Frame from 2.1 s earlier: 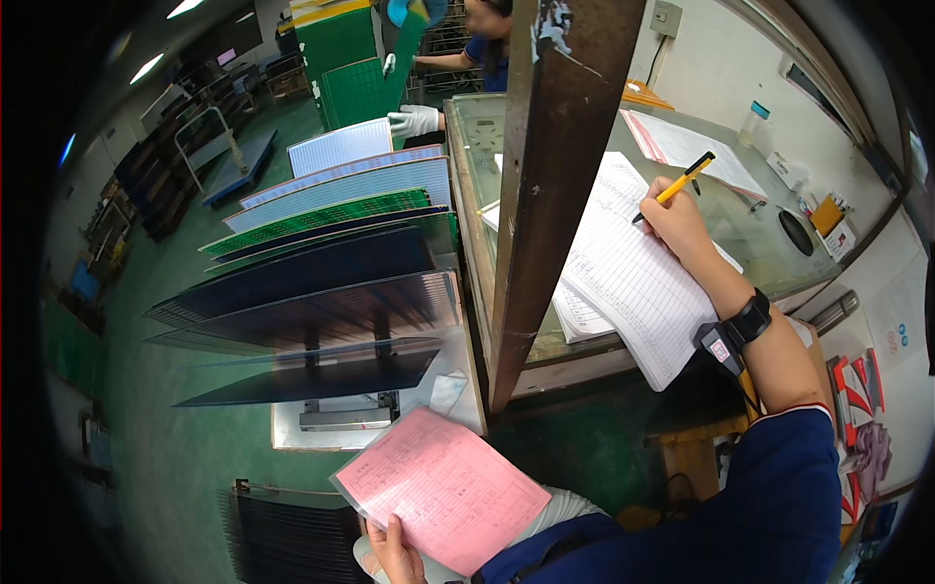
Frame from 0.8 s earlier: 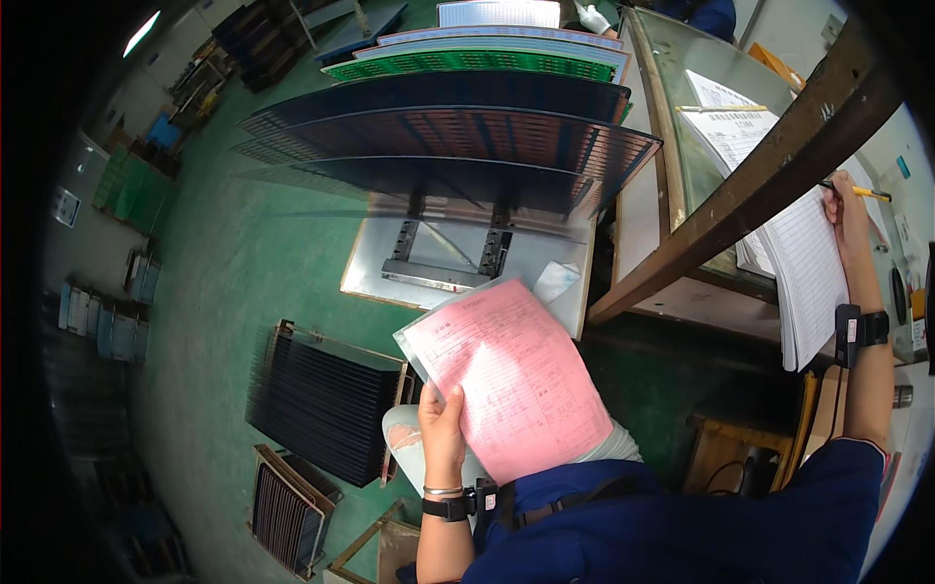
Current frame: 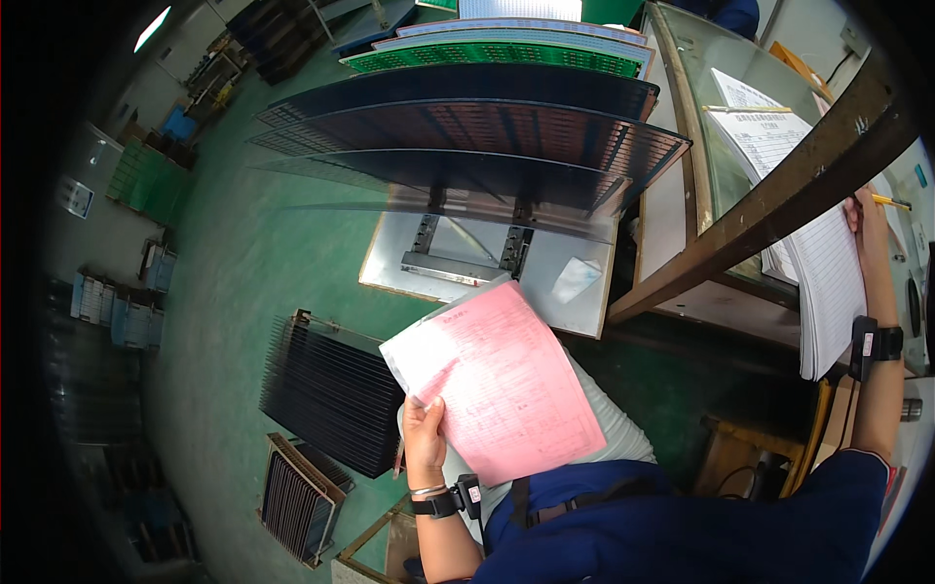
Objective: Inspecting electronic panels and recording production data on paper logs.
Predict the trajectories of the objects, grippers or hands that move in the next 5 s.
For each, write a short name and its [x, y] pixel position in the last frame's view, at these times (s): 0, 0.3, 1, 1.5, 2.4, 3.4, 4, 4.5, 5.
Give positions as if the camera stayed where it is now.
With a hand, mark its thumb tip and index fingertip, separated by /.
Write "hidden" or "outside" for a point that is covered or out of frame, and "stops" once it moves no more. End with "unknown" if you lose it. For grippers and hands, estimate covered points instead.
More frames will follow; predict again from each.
yellow and black pen: [879, 200] [876, 196] [869, 200] [863, 196] [863, 196] [913, 232] [643, 408] [637, 422] [642, 417]
pink form in clear plastic sleeve: [497, 383] [495, 381] [506, 385] [504, 380] [502, 379] [507, 377] [531, 393] stops
left hand: [439, 399]/[430, 377] [436, 397]/[427, 378] [445, 394]/[436, 383] [443, 396]/[432, 379] [440, 398]/[432, 382] [466, 414]/[452, 392] [500, 436]/[480, 403] [511, 435]/[491, 401] [514, 437]/[494, 404]
right hand: [855, 181]/[855, 194] [855, 178]/[853, 191] [845, 190]/[846, 197] [837, 189]/[839, 192] [837, 188]/[839, 193] [916, 255]/[903, 235] [623, 396]/[626, 373] [624, 408]/[626, 382] [629, 401]/[634, 372]

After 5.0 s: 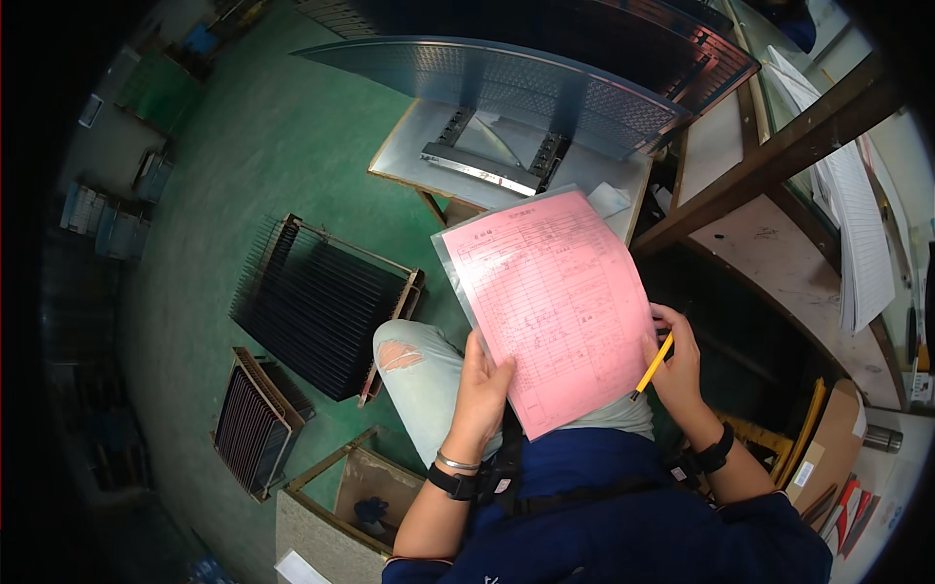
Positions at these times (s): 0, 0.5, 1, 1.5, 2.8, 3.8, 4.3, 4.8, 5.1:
yellow and black pen: [657, 361] [664, 357] [683, 335] [681, 341] [615, 365] [627, 324] [617, 336] stops
pink form in clear plastic sleeve: [549, 308] [552, 307] [560, 303] [564, 295] [608, 285] stops
left hand: [515, 359]/[499, 318] [517, 359]/[500, 317] [564, 417]/[495, 330] [558, 414]/[568, 351] [500, 396]/[526, 369] unknown
right hand: [646, 341]/[656, 310] [645, 343]/[655, 310] [658, 317]/[662, 289] [659, 319]/[659, 293] [576, 342]/[578, 330] [583, 302]/[592, 293] [576, 315]/[588, 313] stops

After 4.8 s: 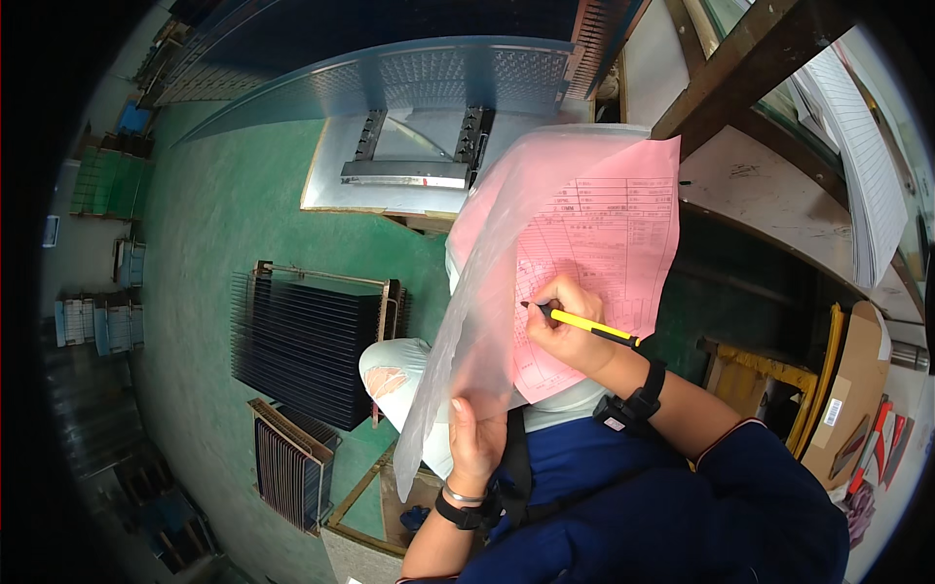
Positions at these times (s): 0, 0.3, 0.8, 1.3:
yellow and black pen: [581, 323] [584, 322] [604, 314] [599, 313]
right hand: [530, 308]/[544, 306] [531, 309]/[545, 306] [549, 304]/[562, 303] [547, 301]/[559, 298]

